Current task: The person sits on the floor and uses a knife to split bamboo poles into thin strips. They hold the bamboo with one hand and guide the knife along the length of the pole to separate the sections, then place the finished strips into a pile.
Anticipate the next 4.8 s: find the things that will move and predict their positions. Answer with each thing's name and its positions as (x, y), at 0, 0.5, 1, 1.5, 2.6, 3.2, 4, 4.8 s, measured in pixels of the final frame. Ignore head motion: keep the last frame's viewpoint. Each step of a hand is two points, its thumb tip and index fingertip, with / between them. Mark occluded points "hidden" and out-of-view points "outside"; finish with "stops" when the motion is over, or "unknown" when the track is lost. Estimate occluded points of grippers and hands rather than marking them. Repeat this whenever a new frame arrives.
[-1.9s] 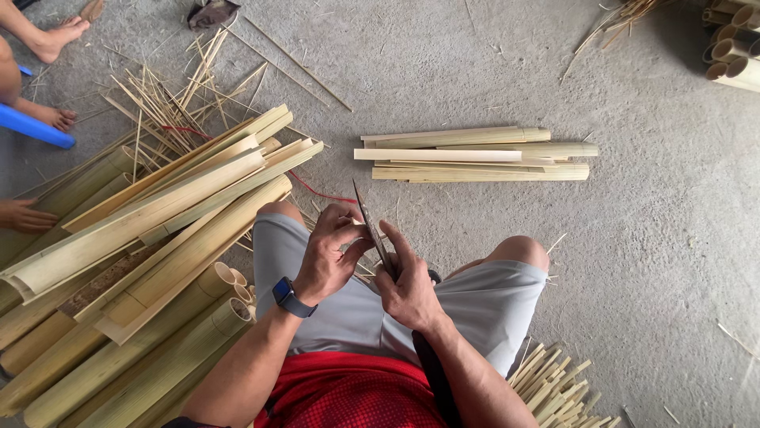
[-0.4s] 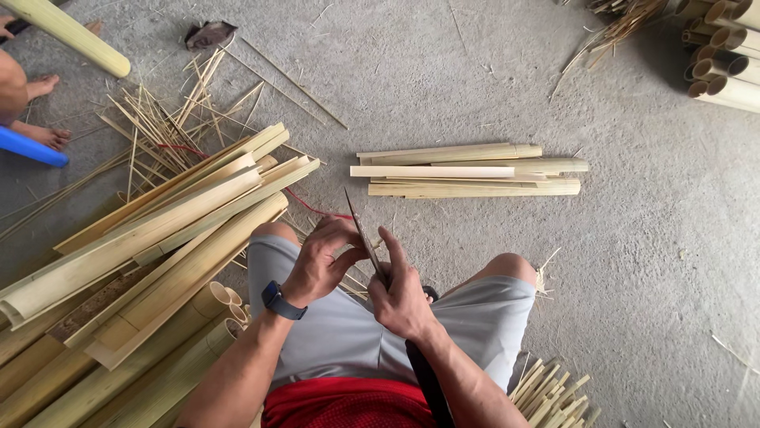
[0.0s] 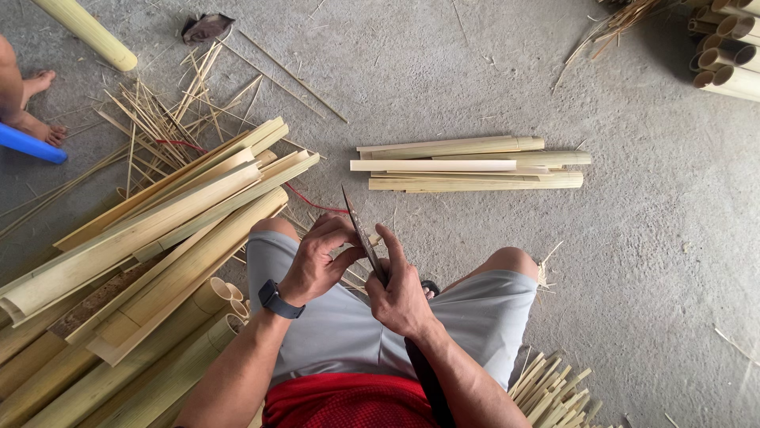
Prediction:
pale curved bamboo slat: (366, 244) (366, 247) (369, 241) (370, 239) (373, 236) (380, 235) (380, 233) (388, 219)
left hand: (364, 253)/(363, 244) (365, 253)/(368, 247) (360, 249)/(360, 243) (359, 246)/(361, 238) (363, 239)/(366, 236) (367, 244)/(368, 235) (367, 250)/(370, 244) (368, 235)/(368, 228)
right hand: (377, 281)/(385, 226) (378, 282)/(380, 228) (383, 277)/(382, 224) (382, 271)/(387, 222) (385, 270)/(394, 212) (389, 272)/(400, 218) (385, 282)/(403, 220) (379, 253)/(388, 223)

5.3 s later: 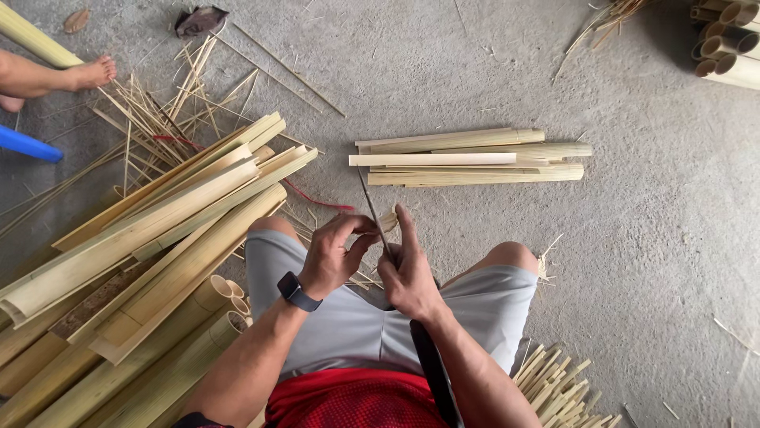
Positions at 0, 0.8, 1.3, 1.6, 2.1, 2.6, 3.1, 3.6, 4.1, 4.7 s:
left hand: (373, 236)/(372, 226) (366, 240)/(371, 231) (360, 245)/(366, 240) (367, 232)/(364, 223) (368, 237)/(369, 230) (366, 241)/(373, 232) (364, 243)/(369, 235) (368, 240)/(370, 234) (364, 242)/(368, 236) (374, 242)/(374, 233)
right hand: (388, 264)/(407, 205) (383, 267)/(404, 208) (386, 277)/(402, 213) (382, 250)/(397, 201) (386, 267)/(404, 207) (384, 269)/(404, 208) (383, 268)/(404, 210) (386, 268)/(396, 216) (382, 274)/(407, 213) (382, 271)/(400, 211)

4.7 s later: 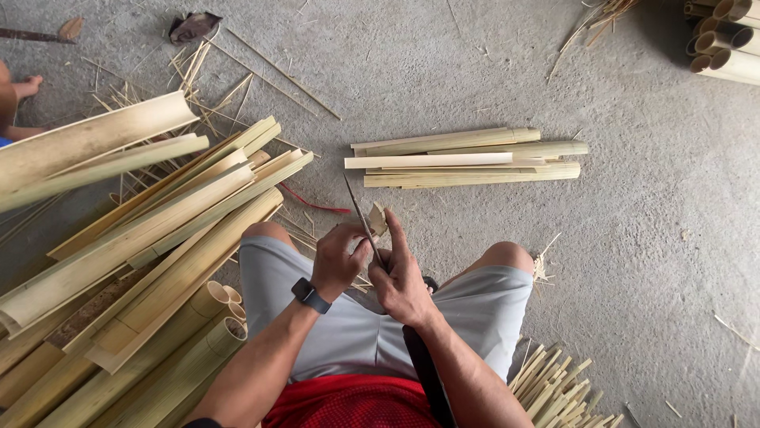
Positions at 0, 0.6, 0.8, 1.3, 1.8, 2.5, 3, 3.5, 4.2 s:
long knife with black handle: (392, 291) (396, 296) (395, 301) (419, 305) (409, 302) (418, 304) (420, 302) (421, 297) (430, 306)
pale curved bamboo slat: (375, 220) (371, 222) (354, 211) (213, 164) (469, 126) (442, 189) stops
thin bamboo sliver: hidden hidden hidden (74, 226) (256, 152) (396, 95) stops
half bamboo tube with node: (95, 137) (95, 137) (95, 137) (95, 137) (95, 137) (81, 298) (136, 285) (122, 269) (312, 165)
half bamboo tube: (113, 169) (113, 169) (113, 169) (113, 169) (113, 169) (33, 269) outside outside (305, 171)
left hand: (370, 241)/(369, 232) (376, 237)/(372, 227) (344, 228)/(339, 221) (163, 203)/(151, 188) (461, 117)/(479, 99) (159, 252)/(135, 247) (80, 313)/(55, 335) (110, 287)/(51, 302) (300, 183)/(285, 159)
right hand: (378, 270)/(395, 210) (373, 257)/(389, 220) (370, 258)/(385, 222) (402, 262)/(423, 251) (391, 260)/(410, 248) (391, 265)/(401, 254) (391, 270)/(397, 260) (390, 267)/(395, 258) (406, 277)/(405, 259)

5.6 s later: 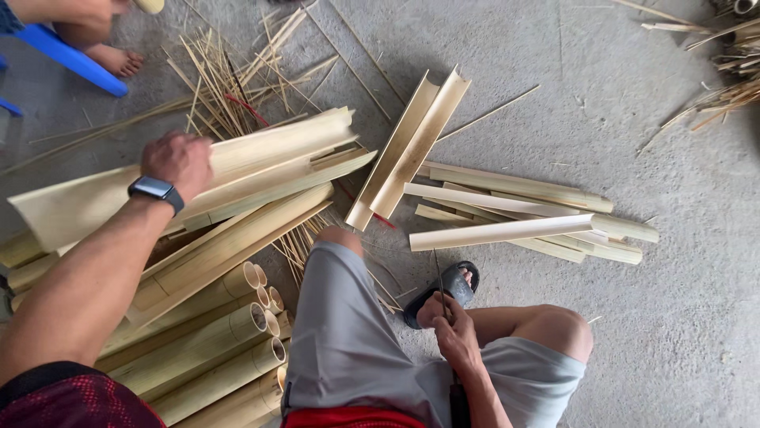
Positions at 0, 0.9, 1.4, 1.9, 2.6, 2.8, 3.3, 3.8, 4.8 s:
long knife with black handle: (452, 351) (463, 371) (389, 412) outside stops
wide greenish bamboo section: (196, 176) (388, 270) (413, 259) (424, 285) (435, 269) (432, 264) (432, 319) (430, 265) (432, 336)
left hand: (201, 157)/(203, 158) (370, 242)/(373, 255) (385, 182)/(382, 166) (416, 245)/(405, 213) (438, 247)/(417, 208) (438, 244)/(415, 207) (419, 225)/(392, 145) (459, 225)/(437, 177) (432, 317)/(429, 234)
right hand: (440, 319)/(438, 293) (459, 336)/(456, 309) (366, 427)/(375, 372) (424, 304)/(436, 279) (461, 219)/(438, 241) (460, 213)/(446, 236) (415, 291)/(433, 227) (396, 307)/(415, 272) (401, 295)/(403, 279)

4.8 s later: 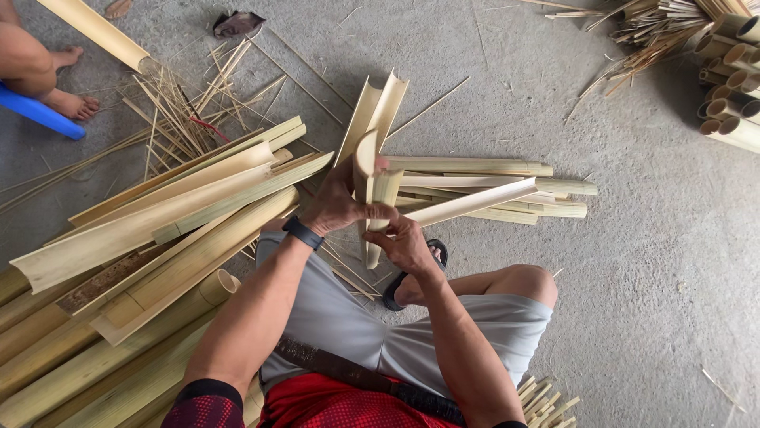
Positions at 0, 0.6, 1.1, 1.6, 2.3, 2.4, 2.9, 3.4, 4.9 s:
long knife with black handle: (374, 379) (374, 379) (374, 379) (374, 379) (374, 379) (374, 379) (388, 362) (421, 300) (413, 275)
wide greenish bamboo section: (378, 200) (559, 234) (603, 256) (605, 236) (392, 231) (389, 236) (371, 228) (382, 239) (400, 211)
split bamboo slat: hidden (262, 161) (260, 180) (216, 207) (221, 243) stops
left hand: (387, 219)/(379, 166) (225, 150)/(205, 134) (151, 172)/(127, 143) (152, 209)/(118, 213) (384, 231)/(386, 206) (384, 222)/(387, 208) (361, 205)/(363, 196) (380, 231)/(381, 221) (384, 215)/(392, 208)
right hand: (368, 233)/(368, 222) (564, 225)/(566, 224) (666, 269)/(655, 262) (588, 235)/(579, 229) (384, 252)/(389, 240) (386, 259)/(400, 237) (357, 369)/(358, 334) (406, 279)/(415, 227) (403, 248)/(407, 204)

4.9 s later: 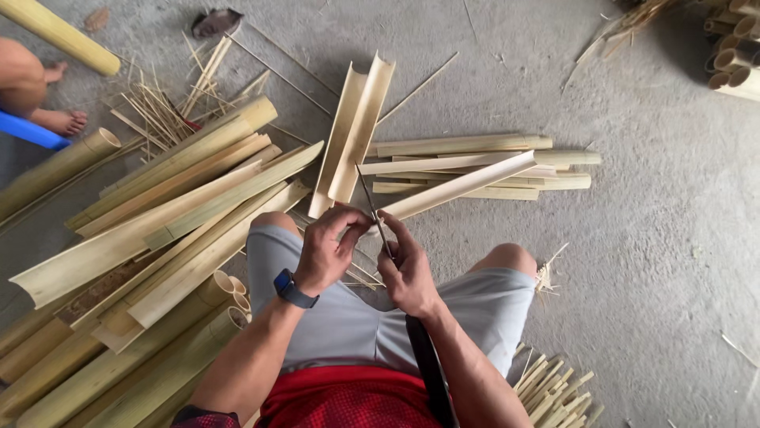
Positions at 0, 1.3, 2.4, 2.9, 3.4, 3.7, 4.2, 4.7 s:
long knife with black handle: (401, 285) (400, 283) (395, 275) (399, 275) (395, 270) (394, 273) (390, 271) (392, 281)
right hand: (382, 264)/(384, 217) (386, 260)/(390, 208) (378, 253)/(379, 198) (382, 255)/(384, 204) (381, 246)/(390, 200) (381, 254)/(396, 197) (376, 255)/(395, 197) (377, 255)/(389, 196)

